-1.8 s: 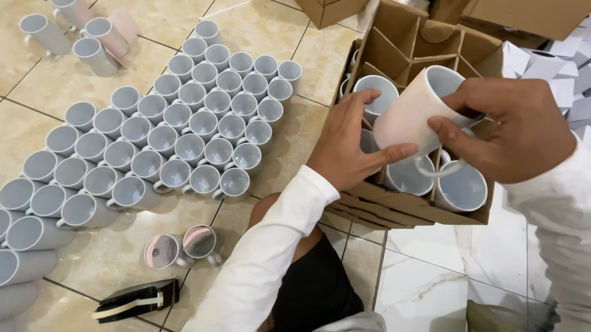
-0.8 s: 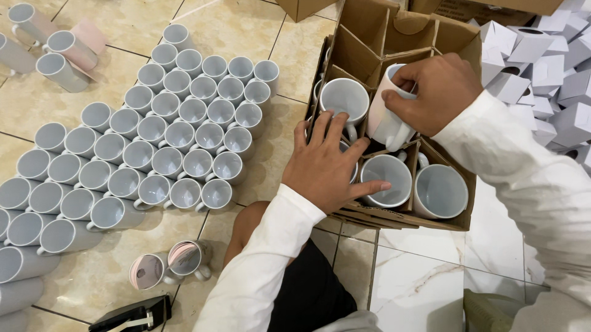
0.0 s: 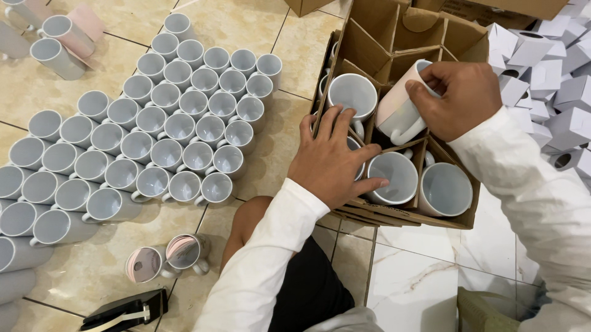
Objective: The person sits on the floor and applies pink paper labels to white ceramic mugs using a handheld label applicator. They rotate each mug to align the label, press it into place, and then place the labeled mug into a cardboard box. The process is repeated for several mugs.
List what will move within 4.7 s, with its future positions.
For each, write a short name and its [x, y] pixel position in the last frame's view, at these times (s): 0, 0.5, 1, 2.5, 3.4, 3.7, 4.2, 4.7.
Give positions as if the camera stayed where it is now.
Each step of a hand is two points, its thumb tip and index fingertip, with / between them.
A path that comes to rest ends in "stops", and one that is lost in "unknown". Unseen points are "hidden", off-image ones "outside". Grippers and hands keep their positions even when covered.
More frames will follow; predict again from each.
white mug with pink label: [405, 103] [397, 111] [399, 118] hidden hidden hidden hidden hidden
white ceramic mug: [62, 227] [62, 227] [62, 227] [62, 227] [72, 233] [12, 284] [111, 307] [114, 288]
left hand: [385, 183]/[374, 152] [385, 184]/[374, 155] [384, 182]/[374, 153] outside/[79, 329] [86, 258]/[86, 247] outside [98, 299]/[103, 306] [86, 303]/[108, 301]
right hand: [413, 83]/[417, 87] [376, 111]/[391, 113] [409, 127]/[397, 123] [107, 313]/[97, 309] [100, 240]/[96, 238] [50, 297]/[61, 281] [110, 292]/[117, 286] [128, 272]/[119, 253]

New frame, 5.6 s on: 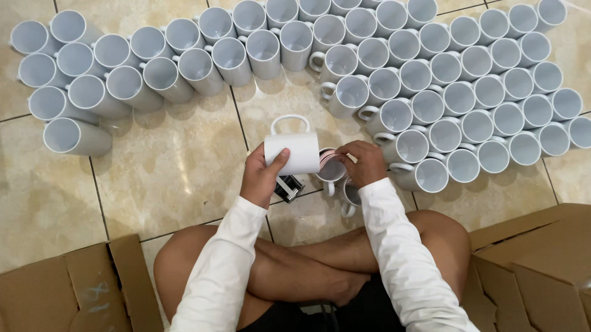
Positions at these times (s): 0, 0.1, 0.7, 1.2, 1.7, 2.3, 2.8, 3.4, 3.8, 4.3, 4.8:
white ceramic mug: [292, 153] [294, 148] [311, 154] [317, 156] [327, 159] [328, 166] [331, 165] [333, 169] [333, 170] [331, 175] [318, 183]
pink paper label: [329, 157] [332, 155] [320, 149] [323, 159] [328, 163] [333, 168] [332, 171] [332, 175] [333, 177] [333, 180] [326, 177]
left hand: [287, 149]/[287, 144] [293, 146]/[291, 139] [311, 157]/[312, 148] [305, 155]/[317, 147] [324, 175]/[323, 162] [324, 194]/[308, 141] [324, 194]/[312, 150] [324, 203]/[312, 156] [323, 205]/[311, 154] [323, 207]/[313, 162] [316, 205]/[299, 159]
right hand: [337, 155]/[337, 153] [341, 154]/[343, 151] [303, 177]/[306, 166] [331, 171]/[338, 148] [334, 185]/[348, 157] [340, 192]/[357, 162] [336, 196]/[355, 162] [334, 203]/[354, 167] [332, 204]/[355, 171] [336, 205]/[356, 172] [340, 213]/[354, 157]

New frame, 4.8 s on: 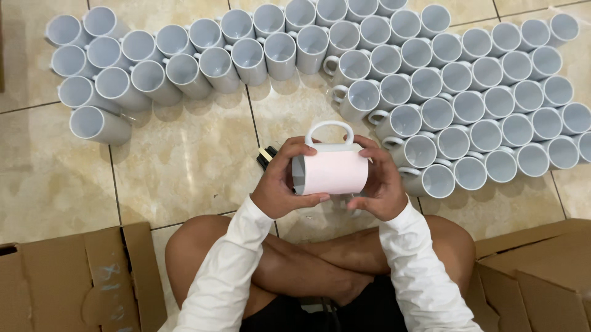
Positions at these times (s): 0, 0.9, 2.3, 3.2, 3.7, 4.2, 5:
white ceramic mug: [330, 170] [259, 158] [258, 168] [282, 184] [285, 188] [281, 182] [260, 167]
pink paper label: [335, 172] [263, 157] [263, 168] [286, 187] [289, 190] [290, 184] [266, 168]
left hand: [324, 198]/[310, 154] [261, 183]/[233, 144] [263, 196]/[235, 158] [284, 213]/[267, 175] [284, 217]/[271, 183] [282, 210]/[266, 175] [267, 192]/[238, 157]
right hand: [347, 208]/[363, 155] [299, 185]/[302, 183] [317, 201]/[318, 194] [292, 171]/[294, 167] [293, 168]/[304, 160] [289, 208]/[309, 143] [294, 179]/[300, 179]

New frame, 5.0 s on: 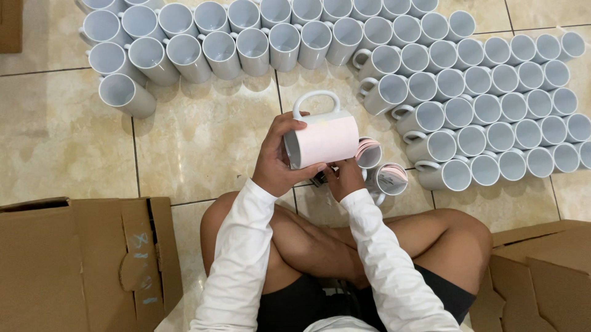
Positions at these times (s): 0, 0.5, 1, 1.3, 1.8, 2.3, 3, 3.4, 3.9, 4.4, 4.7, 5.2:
white ceramic mug: [321, 139] [321, 140] [317, 136] [313, 130] [316, 128] [319, 131] [325, 136] [333, 141] [358, 146] [332, 148] [332, 146] [347, 149]
pink paper label: [327, 141] [325, 141] [320, 137] [316, 130] [319, 128] [323, 132] [327, 138] [334, 142] [358, 147] [337, 130] [333, 126] [346, 131]
left hand: [324, 165]/[301, 128] [321, 167]/[297, 126] [319, 165]/[292, 124] [316, 159]/[286, 120] [319, 156]/[289, 116] [324, 157]/[294, 120] [321, 164]/[295, 124] [331, 172]/[297, 120] [346, 170]/[346, 155] [333, 163]/[322, 162] [333, 165]/[336, 151] [339, 173]/[349, 165]
right hand: [322, 164]/[326, 165] [331, 180]/[344, 177] [333, 182]/[336, 172] [360, 162]/[360, 158] [344, 161]/[361, 140] [331, 150]/[363, 139] [330, 155]/[337, 148] [343, 165]/[347, 152] [366, 170]/[365, 163] [349, 159]/[349, 165] [350, 155]/[355, 153] [366, 167]/[373, 165]

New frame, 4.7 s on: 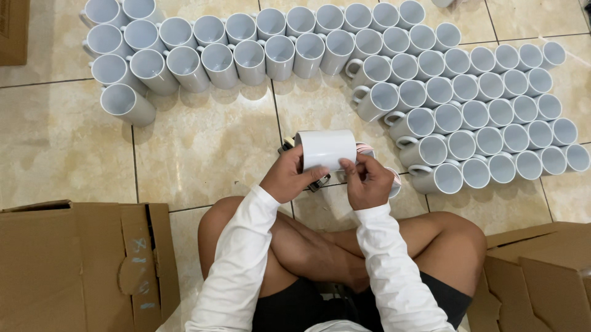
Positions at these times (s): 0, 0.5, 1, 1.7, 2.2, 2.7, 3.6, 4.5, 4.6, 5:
white ceramic mug: [326, 150] [341, 153] [328, 157] [325, 164] [327, 158] [321, 155] [336, 158] [353, 182] [359, 188] [361, 201]
pink paper label: [327, 132] [339, 136] hidden hidden hidden hidden hidden hidden hidden hidden
pink paper label: hidden hidden hidden [389, 179] [416, 163] [328, 139] [337, 158] [354, 183] [360, 189] [363, 201]
left hand: [328, 169]/[330, 155] [333, 176]/[343, 168] [318, 158]/[323, 152] [321, 159]/[323, 155] [323, 154]/[324, 151] [316, 146]/[322, 146] [330, 166]/[332, 151] [345, 191]/[348, 175] [352, 202]/[354, 180] [355, 232]/[339, 202]
right hand: [343, 160]/[349, 157] [359, 170]/[365, 168] [382, 169]/[384, 160] [392, 181]/[396, 178] [414, 168]/[428, 162] [310, 168]/[322, 154] [337, 176]/[342, 152] [362, 199]/[366, 168] [364, 207]/[369, 174] [372, 223]/[374, 183]

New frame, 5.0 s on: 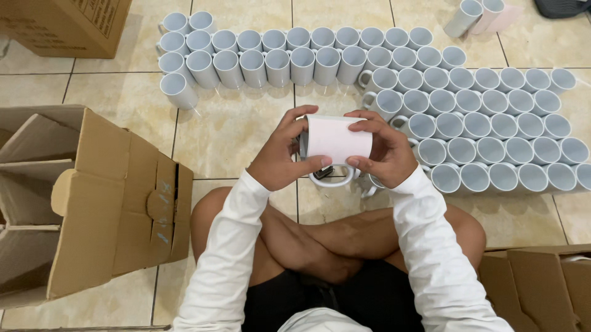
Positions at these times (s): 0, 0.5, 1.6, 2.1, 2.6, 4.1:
left hand: [329, 161]/[320, 139] [331, 148]/[321, 104] [332, 153]/[326, 125] stops
right hand: [346, 163]/[350, 130] [348, 147]/[350, 121] [344, 153]/[346, 132] [345, 156]/[345, 133] [346, 157]/[346, 132] [345, 151]/[348, 127]

